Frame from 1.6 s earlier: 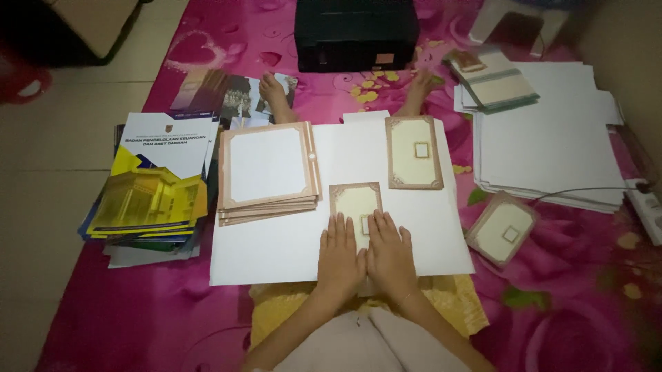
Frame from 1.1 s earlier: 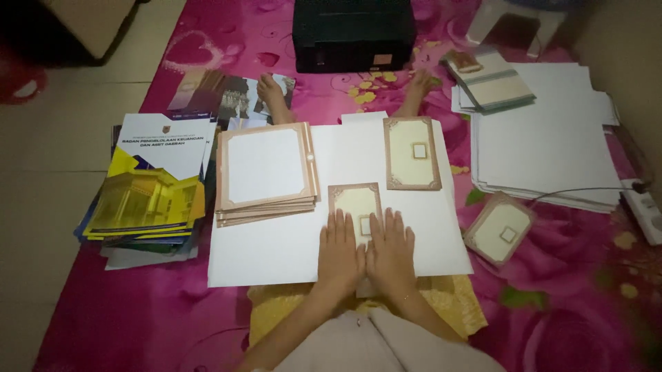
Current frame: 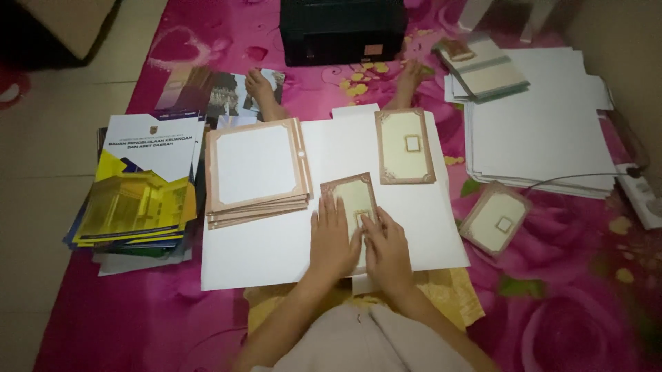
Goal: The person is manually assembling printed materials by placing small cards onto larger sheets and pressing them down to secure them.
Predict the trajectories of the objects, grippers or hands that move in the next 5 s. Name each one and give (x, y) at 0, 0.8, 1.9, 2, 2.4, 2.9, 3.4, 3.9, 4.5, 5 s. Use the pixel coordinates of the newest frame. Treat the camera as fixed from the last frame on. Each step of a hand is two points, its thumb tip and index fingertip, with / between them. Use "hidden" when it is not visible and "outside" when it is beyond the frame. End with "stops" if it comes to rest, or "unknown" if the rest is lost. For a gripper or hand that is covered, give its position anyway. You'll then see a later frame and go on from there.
cream invitation card with brown border: (354, 219) (405, 138) (400, 149) stops
cream invitation card with brown border, white inside: (255, 163) (255, 163) (280, 176) (312, 183) (373, 213) (350, 222) (349, 226) stops
left hand: (360, 231)/(339, 200) (397, 162)/(388, 142) (242, 204)/(214, 196) (268, 208)/(240, 192) (350, 241)/(340, 212) (310, 224)/(309, 204) (347, 236)/(337, 210) stops
right hand: (369, 238)/(359, 214) (417, 146)/(416, 136) (324, 194)/(331, 180) (358, 207)/(361, 192) (427, 228)/(422, 217) (361, 240)/(363, 224) (351, 203)/(356, 184) (353, 201)/(356, 183) (353, 212)/(356, 191) (351, 212)/(355, 192)

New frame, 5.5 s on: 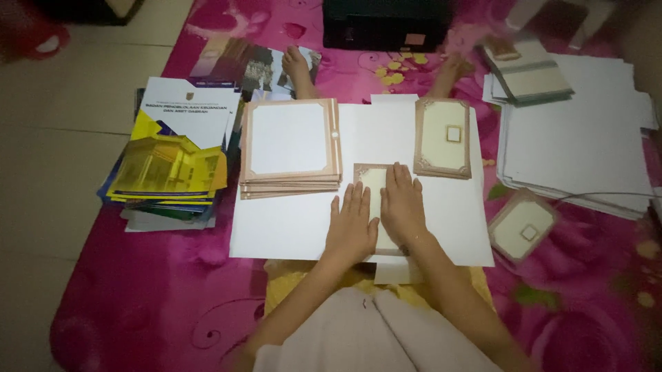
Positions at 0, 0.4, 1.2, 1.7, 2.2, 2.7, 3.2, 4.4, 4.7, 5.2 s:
right hand: (384, 188)/(389, 168) (385, 226)/(391, 204) (381, 196)/(386, 176) (385, 191)/(390, 171) (386, 188)/(391, 168) (384, 190)/(388, 170) (386, 197)/(392, 178) (388, 230)/(391, 207) stops

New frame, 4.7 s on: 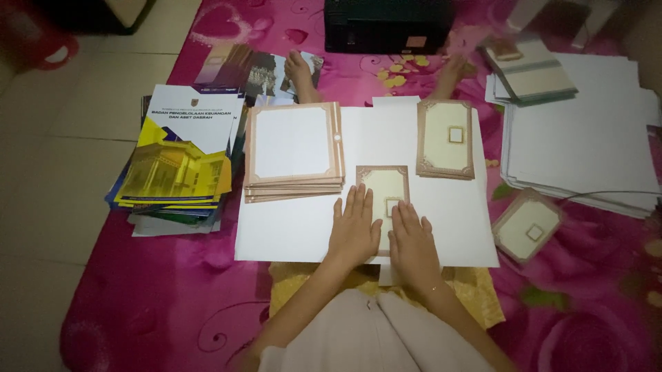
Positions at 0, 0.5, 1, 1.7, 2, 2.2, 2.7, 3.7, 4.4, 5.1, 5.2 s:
right hand: (390, 231)/(393, 207) (392, 230)/(395, 208) (391, 230)/(394, 208) (391, 230)/(394, 208) (391, 230)/(393, 208) (391, 230)/(394, 208) (390, 197)/(395, 176) (392, 234)/(394, 209) (388, 196)/(391, 175) (387, 189)/(391, 169) (387, 185)/(390, 167)

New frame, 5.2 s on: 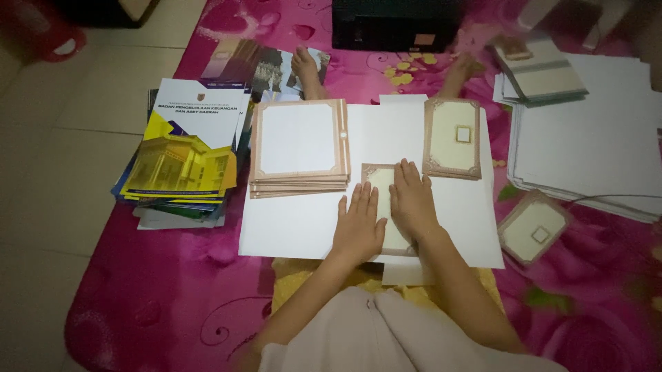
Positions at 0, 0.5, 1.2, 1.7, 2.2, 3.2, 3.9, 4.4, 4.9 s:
right hand: (393, 185)/(397, 167) (396, 208)/(401, 186) (394, 210)/(398, 188) (396, 222)/(400, 199) (394, 193)/(399, 173) (394, 210)/(398, 189) (390, 219)/(395, 198) (398, 234)/(401, 211) (395, 218)/(399, 197)

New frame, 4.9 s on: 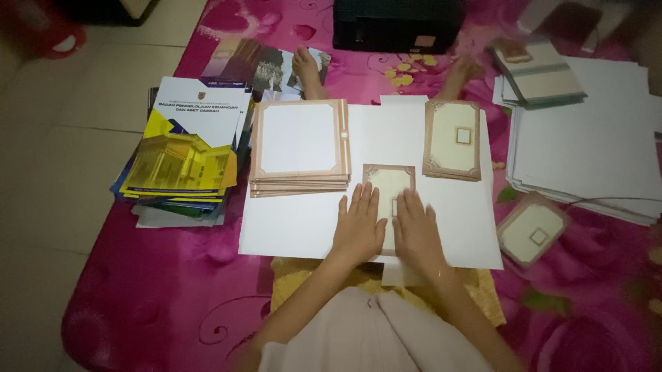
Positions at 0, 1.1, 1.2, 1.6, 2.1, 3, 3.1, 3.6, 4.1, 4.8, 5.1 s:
left hand: (383, 217)/(375, 191) (384, 218)/(375, 190) (383, 218)/(375, 190) (399, 188)/(385, 162) (394, 185)/(377, 161) (394, 218)/(378, 189) (396, 190)/(381, 163) (393, 206)/(376, 180) (393, 223)/(379, 194) (394, 192)/(377, 165) (392, 239)/(379, 209)
right hand: (395, 218)/(399, 197) (395, 195)/(400, 175) (397, 214)/(402, 193) (398, 223)/(401, 201) stops

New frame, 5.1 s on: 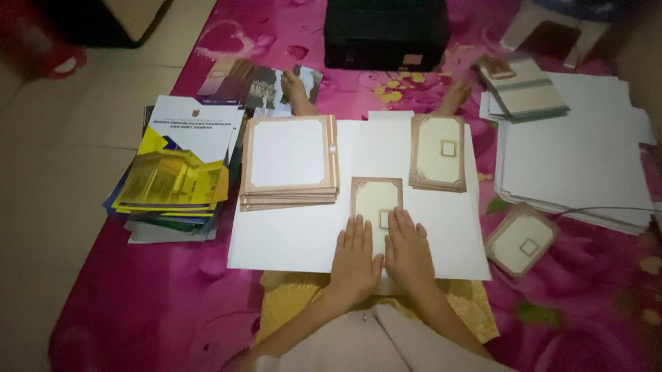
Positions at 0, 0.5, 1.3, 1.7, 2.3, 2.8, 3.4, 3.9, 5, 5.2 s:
left hand: (381, 253)/(368, 223) (382, 240)/(369, 208) (381, 227)/(370, 200) (381, 252)/(370, 221) (383, 245)/(373, 216) (381, 252)/(368, 221) (382, 255)/(369, 224) (383, 247)/(371, 217) (382, 248)/(372, 217) (382, 223)/(370, 195)

